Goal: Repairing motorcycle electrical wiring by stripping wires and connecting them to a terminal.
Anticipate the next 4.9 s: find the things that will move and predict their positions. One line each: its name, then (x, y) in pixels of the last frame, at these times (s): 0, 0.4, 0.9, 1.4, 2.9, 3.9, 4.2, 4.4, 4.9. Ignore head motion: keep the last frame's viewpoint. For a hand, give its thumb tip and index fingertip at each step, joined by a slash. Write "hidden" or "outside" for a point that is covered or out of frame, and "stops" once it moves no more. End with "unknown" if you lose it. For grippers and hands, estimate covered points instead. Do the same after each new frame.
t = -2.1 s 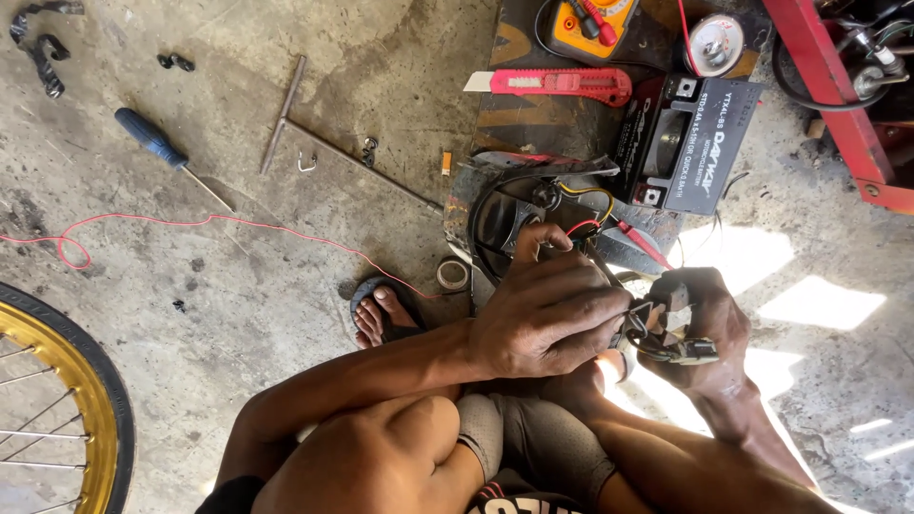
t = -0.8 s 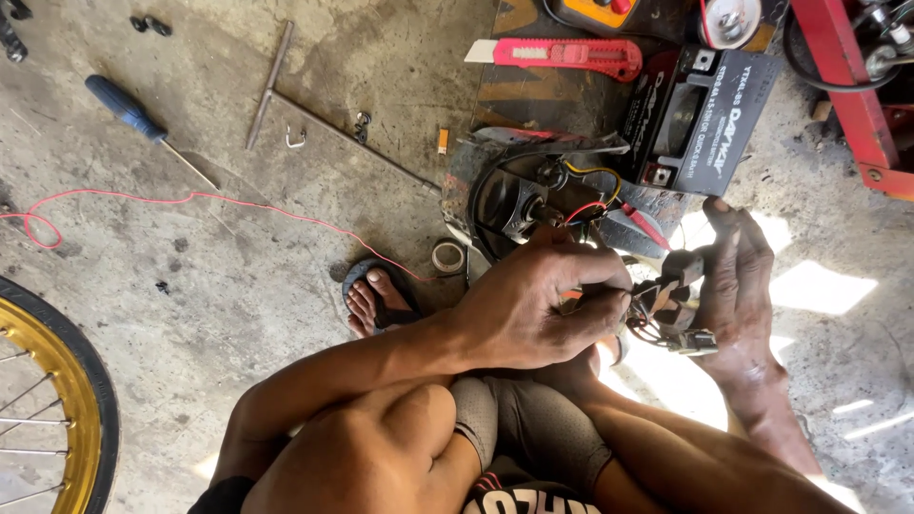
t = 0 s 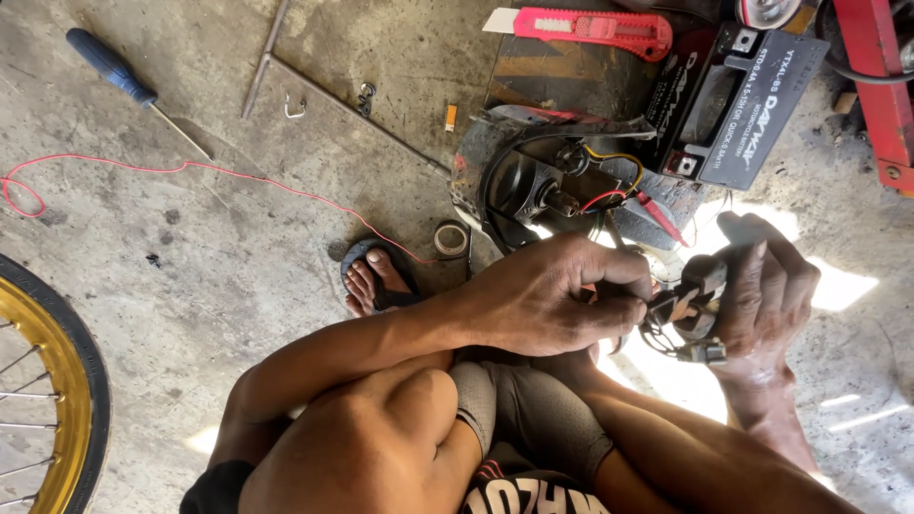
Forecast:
left hand: (635, 316)/(613, 331) (639, 323)/(616, 337) (638, 320)/(617, 336) (635, 317)/(611, 333) (654, 298)/(666, 311) (661, 313)/(661, 317) (658, 316)/(664, 312) (658, 318)/(666, 311) (659, 329)/(665, 317)
right hand: (702, 251)/(761, 247) (690, 267)/(723, 247) (678, 274)/(708, 259) (677, 279)/(699, 268) (677, 286)/(734, 242) (698, 276)/(717, 252) (690, 272)/(750, 242) (695, 271)/(755, 239) (676, 290)/(705, 264)

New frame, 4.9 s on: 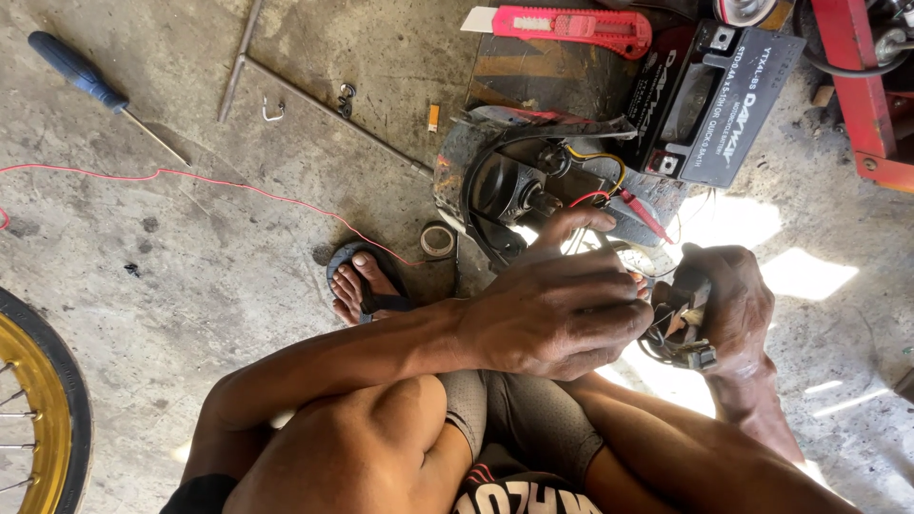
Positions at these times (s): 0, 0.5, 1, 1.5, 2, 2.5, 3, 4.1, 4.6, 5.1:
black-handled cutting pliers: (685, 288) (682, 290) (680, 289) (678, 279) (679, 272) (678, 274) (770, 307) (821, 265) (829, 301) (709, 354)
wire harness with plastic connector: (658, 346) (656, 344) (658, 341) (669, 335) (663, 329) (663, 337) (635, 357) (854, 317) (827, 324) (822, 314)
left hand: (637, 328)/(644, 316) (633, 317)/(638, 315) (633, 310)/(636, 313) (640, 320)/(644, 312) (643, 305)/(619, 327) (644, 310)/(624, 327) (617, 338)/(622, 328) (811, 376)/(794, 358) (790, 327)/(769, 328) (791, 322)/(778, 312)
right hand: (658, 285)/(686, 258) (657, 287)/(680, 262) (650, 282)/(674, 268) (656, 276)/(682, 240) (657, 269)/(705, 218) (630, 281)/(675, 229) (749, 276)/(759, 253) (756, 305)/(752, 254) (865, 318)/(782, 359) (702, 419)/(689, 371)

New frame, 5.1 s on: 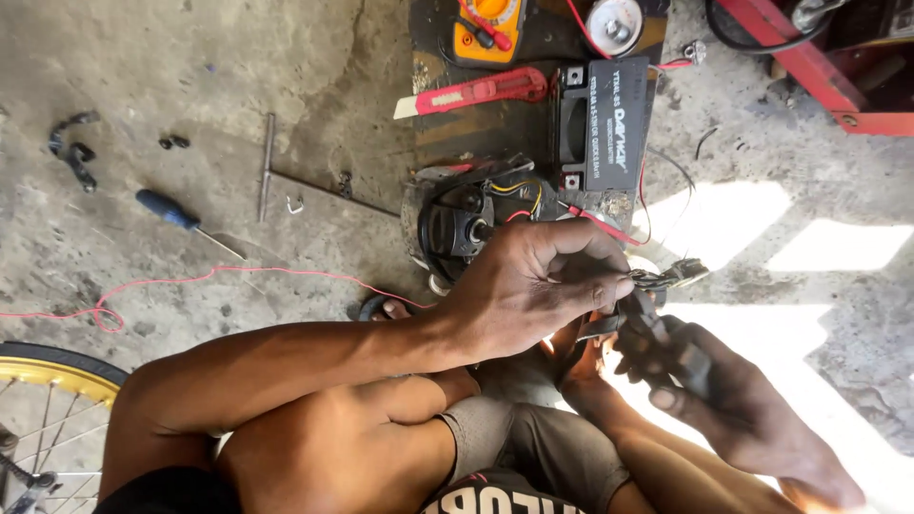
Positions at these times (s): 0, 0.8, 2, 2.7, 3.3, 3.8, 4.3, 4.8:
black-handled cutting pliers: (660, 336) (652, 317) (643, 317) (641, 315) (641, 316) (640, 319) (641, 320) (583, 323)
wire harness with plastic connector: (657, 278) (646, 264) (643, 267) (642, 271) (643, 271) (641, 278) (640, 277) (585, 259)
left hand: (627, 290)/(630, 284) (591, 277)/(579, 290) (585, 273)/(568, 292) (580, 275)/(566, 291) (579, 275)/(563, 292) (584, 276)/(562, 293) (582, 278)/(563, 289) (522, 242)/(519, 239)
right hand: (662, 399)/(646, 356) (638, 358)/(642, 302) (634, 354)/(646, 320) (634, 354)/(643, 322) (637, 350)/(645, 322) (631, 342)/(629, 282) (631, 352)/(644, 316) (591, 321)/(600, 295)

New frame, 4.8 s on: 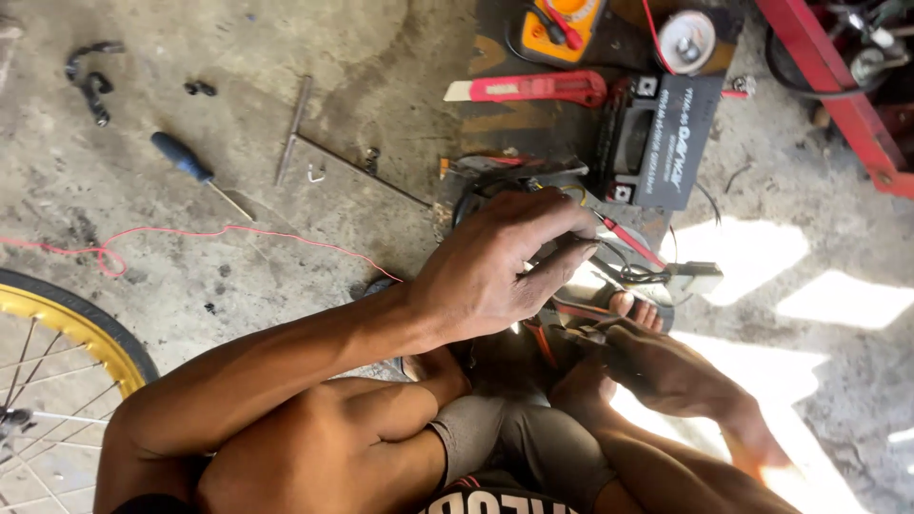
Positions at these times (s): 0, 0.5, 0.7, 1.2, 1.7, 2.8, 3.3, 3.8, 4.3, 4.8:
black-handled cutting pliers: (600, 340) (581, 354) (581, 354) hidden hidden hidden hidden hidden hidden hidden
wire harness with plastic connector: (650, 274) (629, 330) (611, 327) (599, 348) (630, 327) (649, 323) (628, 328) (636, 341) (635, 347) (635, 334)
left hand: (589, 247)/(584, 243) (575, 261)/(586, 247) (548, 272)/(561, 228) (590, 358)/(613, 259) (632, 325)/(638, 260) (637, 306)/(645, 301) (626, 294)/(624, 302) (627, 303)/(626, 299) (642, 305)/(628, 295) (635, 301)/(629, 296)
right hand: (604, 339)/(615, 315) (719, 289)/(727, 273) (723, 400)/(701, 326) (626, 380)/(603, 366) (657, 302)/(638, 278) (676, 303)/(673, 268) (652, 295)/(642, 277) (633, 302)/(653, 287) (629, 327)/(619, 292) (647, 313)/(644, 283)

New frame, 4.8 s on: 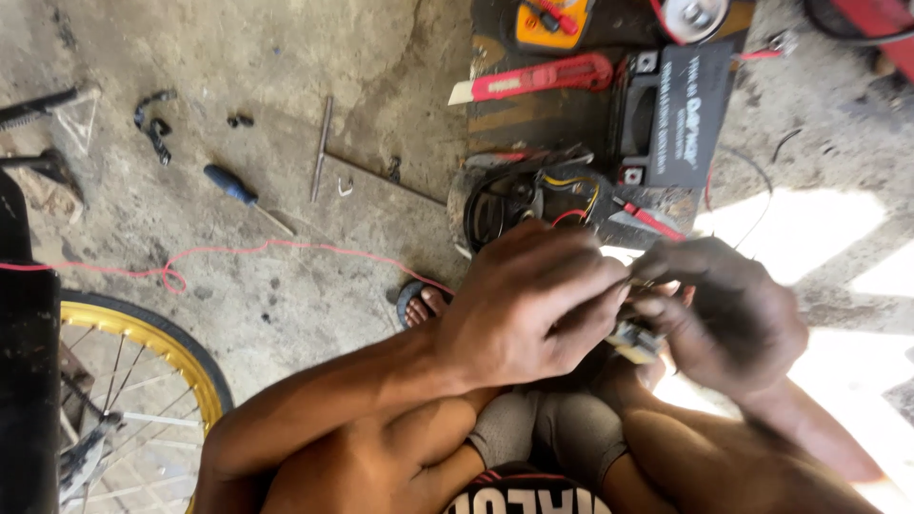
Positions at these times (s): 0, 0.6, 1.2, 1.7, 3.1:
wire harness with plastic connector: (628, 321) (643, 294) (618, 231) (611, 227) (638, 290)
left hand: (623, 288)/(619, 282) (644, 294)/(657, 263) (582, 218)/(617, 196) (580, 213)/(606, 203) (626, 306)/(652, 267)
right hand: (657, 299)/(654, 267) (702, 190)/(718, 208) (669, 272)/(712, 256) (664, 273)/(700, 249) (662, 288)/(680, 277)

